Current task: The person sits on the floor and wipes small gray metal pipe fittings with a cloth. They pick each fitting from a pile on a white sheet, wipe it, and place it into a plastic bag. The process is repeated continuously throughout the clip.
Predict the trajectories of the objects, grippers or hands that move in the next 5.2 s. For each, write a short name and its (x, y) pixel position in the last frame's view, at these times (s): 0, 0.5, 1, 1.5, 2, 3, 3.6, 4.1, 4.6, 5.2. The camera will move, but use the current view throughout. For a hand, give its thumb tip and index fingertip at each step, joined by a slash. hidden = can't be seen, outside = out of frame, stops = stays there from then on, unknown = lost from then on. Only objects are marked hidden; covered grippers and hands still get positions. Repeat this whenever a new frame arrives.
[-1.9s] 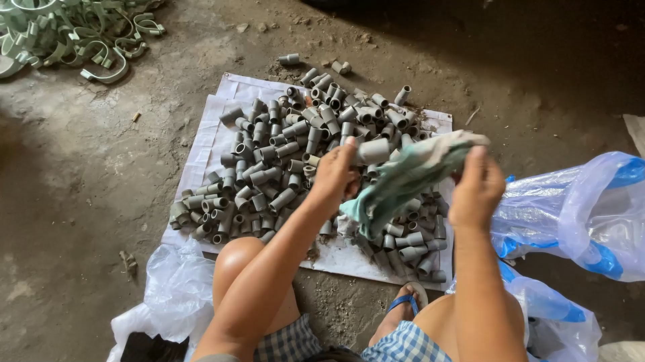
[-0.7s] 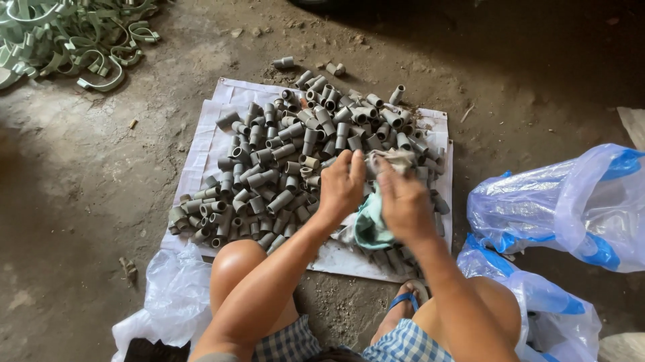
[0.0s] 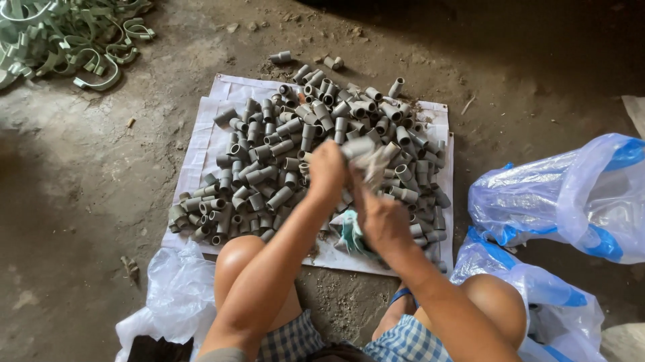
green and gray cloth: (361, 206) (361, 220) (359, 223) (365, 226) (349, 229) (363, 200) (398, 189) (368, 211) (356, 221) (352, 229)
gray pipe fitting: (355, 150) (358, 163) (362, 165) (370, 181) (362, 176) (334, 143) (327, 155) (349, 165) (360, 185) (353, 181)
left hand: (337, 146)/(344, 157) (345, 155)/(351, 165) (340, 142)/(350, 158) (356, 147)/(357, 165) (350, 143)/(359, 148) (347, 124)/(342, 150) (318, 131)/(339, 141) (335, 135)/(361, 144) (339, 131)/(338, 161) (343, 127)/(349, 149)
right hand: (355, 196)/(350, 166) (366, 174)/(371, 160) (357, 183)/(365, 191) (358, 200)/(360, 203) (342, 184)/(356, 210) (368, 177)/(374, 192) (411, 165)/(415, 165) (378, 176)/(387, 163) (371, 184)/(362, 175) (357, 193)/(364, 185)

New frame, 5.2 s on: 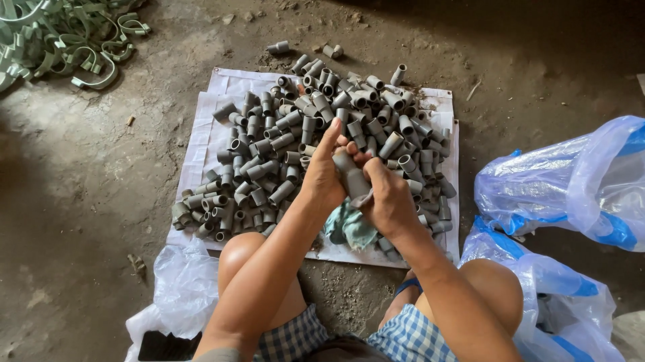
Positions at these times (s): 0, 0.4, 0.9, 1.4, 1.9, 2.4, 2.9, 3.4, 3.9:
green and gray cloth: (351, 223) (346, 221) (348, 226) (349, 233) (348, 212) (347, 224) (357, 228) (381, 209) (391, 189)
gray pipe fitting: (351, 175) (356, 184) (356, 181) (355, 188) (362, 171) (360, 178) (360, 164) (339, 157) (346, 145)
left hand: (339, 119)/(346, 142) (334, 123)/(332, 154) (344, 125)/(346, 146) (335, 125)/(334, 155) (362, 130)/(361, 134) (354, 132)/(352, 135) (379, 143)/(380, 157) (349, 140)/(341, 143) (356, 142)/(353, 137)
right hand: (356, 186)/(362, 178) (352, 190)/(348, 170) (359, 181)/(364, 179) (349, 195)/(343, 191) (369, 192)/(358, 181) (367, 174)/(364, 171) (379, 188)/(379, 180) (431, 184)/(421, 183) (424, 134)/(414, 132)

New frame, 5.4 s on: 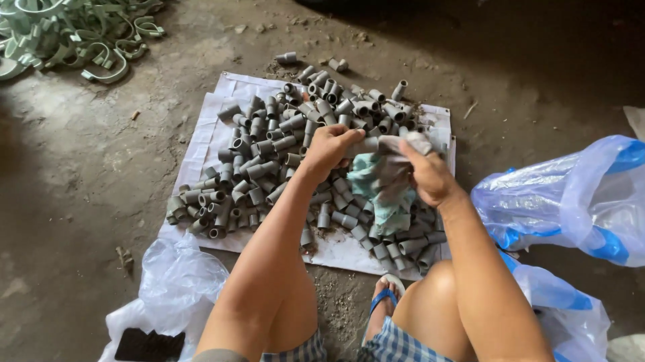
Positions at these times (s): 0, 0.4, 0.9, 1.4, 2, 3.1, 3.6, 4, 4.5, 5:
green and gray cloth: (385, 181) (380, 195) (362, 189) (365, 185) (370, 200) (399, 175) (397, 171) (383, 177) (391, 182) (379, 203)
gray pipe fitting: (363, 146) (377, 160) (360, 143) (356, 133) (365, 140) (355, 134) (397, 138) (384, 145) (386, 149) (394, 151)
left hand: (362, 132)/(358, 141) (376, 142)/(372, 150) (355, 115)/(361, 128) (352, 93)/(357, 85) (362, 100)/(359, 105) (344, 102)/(346, 113) (415, 144)/(411, 116) (376, 118)/(379, 139) (380, 128)/(381, 151) (388, 126)/(382, 141)
right hand: (392, 141)/(384, 141) (372, 189)/(376, 178) (347, 156)/(340, 155) (345, 166)/(350, 167) (362, 176)/(359, 173) (397, 142)/(397, 139) (418, 125)/(419, 135) (384, 144)/(395, 130) (390, 142)/(408, 140) (406, 217)/(406, 211)

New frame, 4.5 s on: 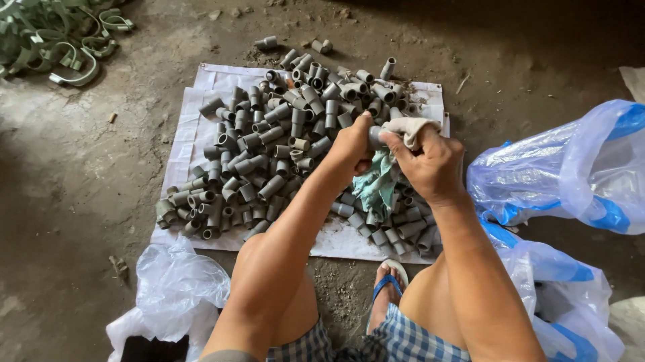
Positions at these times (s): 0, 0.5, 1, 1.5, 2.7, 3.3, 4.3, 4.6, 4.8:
green and gray cloth: (383, 173) (373, 193) (365, 185) (372, 197) (383, 181) (354, 186) (355, 190) (366, 195) (362, 204)
gray pipe fitting: (376, 137) (384, 139) (597, 242) hidden hidden hidden hidden hidden hidden
gray pipe fitting: hidden hidden hidden hidden (314, 108) hidden (349, 153) (362, 148) (354, 142)
left hand: (368, 115)/(372, 139) (376, 113)/(371, 129) (603, 252)/(621, 234) (396, 121)/(394, 115) (320, 109)/(309, 109) (352, 122)/(357, 131) (344, 111)/(355, 139) (343, 120)/(357, 147) (361, 132)/(354, 146)
right hand: (379, 131)/(398, 127) (401, 205)/(401, 199) (381, 183)/(376, 184) (396, 187)/(387, 186) (411, 158)/(409, 167) (345, 150)/(354, 140) (349, 130)/(360, 135) (365, 123)/(377, 138) (364, 135)/(358, 158)

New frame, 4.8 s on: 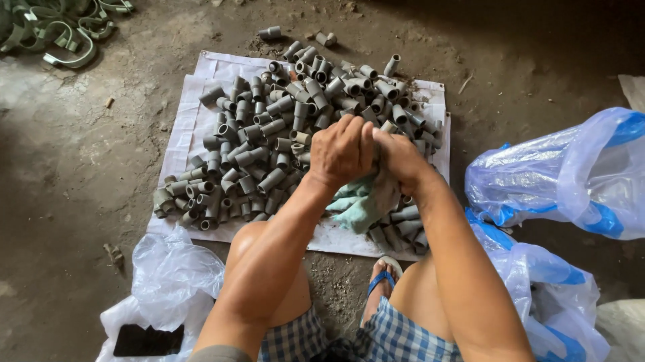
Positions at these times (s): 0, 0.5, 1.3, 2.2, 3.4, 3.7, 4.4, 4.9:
green and gray cloth: (365, 199) (384, 190) (351, 189) (358, 203) (357, 199) (365, 187) (389, 160) (376, 174)
gray pipe fitting: (360, 136) (342, 122) (362, 120) (345, 125) (373, 139) (377, 142) (360, 124) (373, 141)
left hand: (369, 127)/(360, 141) (312, 102)/(330, 119) (359, 104)/(356, 81) (366, 109)/(368, 109) (368, 122)/(369, 145) (370, 115)/(368, 139) (343, 104)/(345, 120) (356, 119)/(358, 132)
right hand: (370, 130)/(363, 153) (404, 123)/(386, 132) (354, 133)/(348, 122) (372, 166)/(355, 157) (362, 154)/(381, 162) (384, 126)/(386, 145) (428, 108)/(423, 109) (386, 143)/(395, 104)

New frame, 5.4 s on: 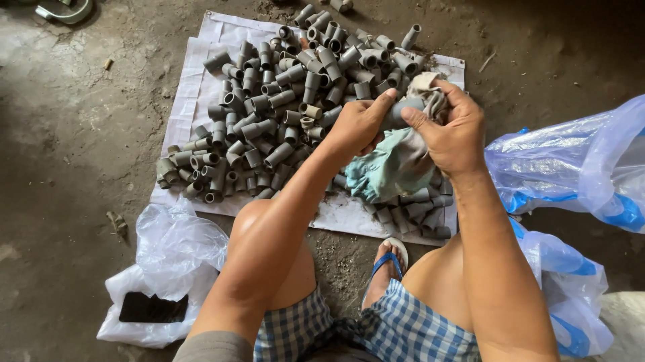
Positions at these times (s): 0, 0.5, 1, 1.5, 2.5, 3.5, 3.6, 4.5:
green and gray cloth: (395, 159) (400, 159) (403, 160) (398, 159) (392, 175) (392, 158) (392, 164) (404, 152)
gray pipe fitting: (402, 112) (400, 109) (400, 117) (397, 115) (402, 119) (392, 112) (396, 113) (399, 96)
left hand: (393, 94)/(390, 123) (414, 119)/(406, 93) (409, 123)/(401, 106) (401, 131)/(399, 101) (398, 103)/(389, 119) (387, 91)/(386, 109) (413, 116)/(399, 104) (416, 89)/(412, 118)
right hand: (398, 112)/(422, 83) (408, 120)/(419, 89) (407, 137)/(413, 109) (397, 128)/(408, 96) (406, 104)/(399, 121) (401, 120)/(421, 73) (403, 110)/(421, 83) (436, 82)/(427, 78)

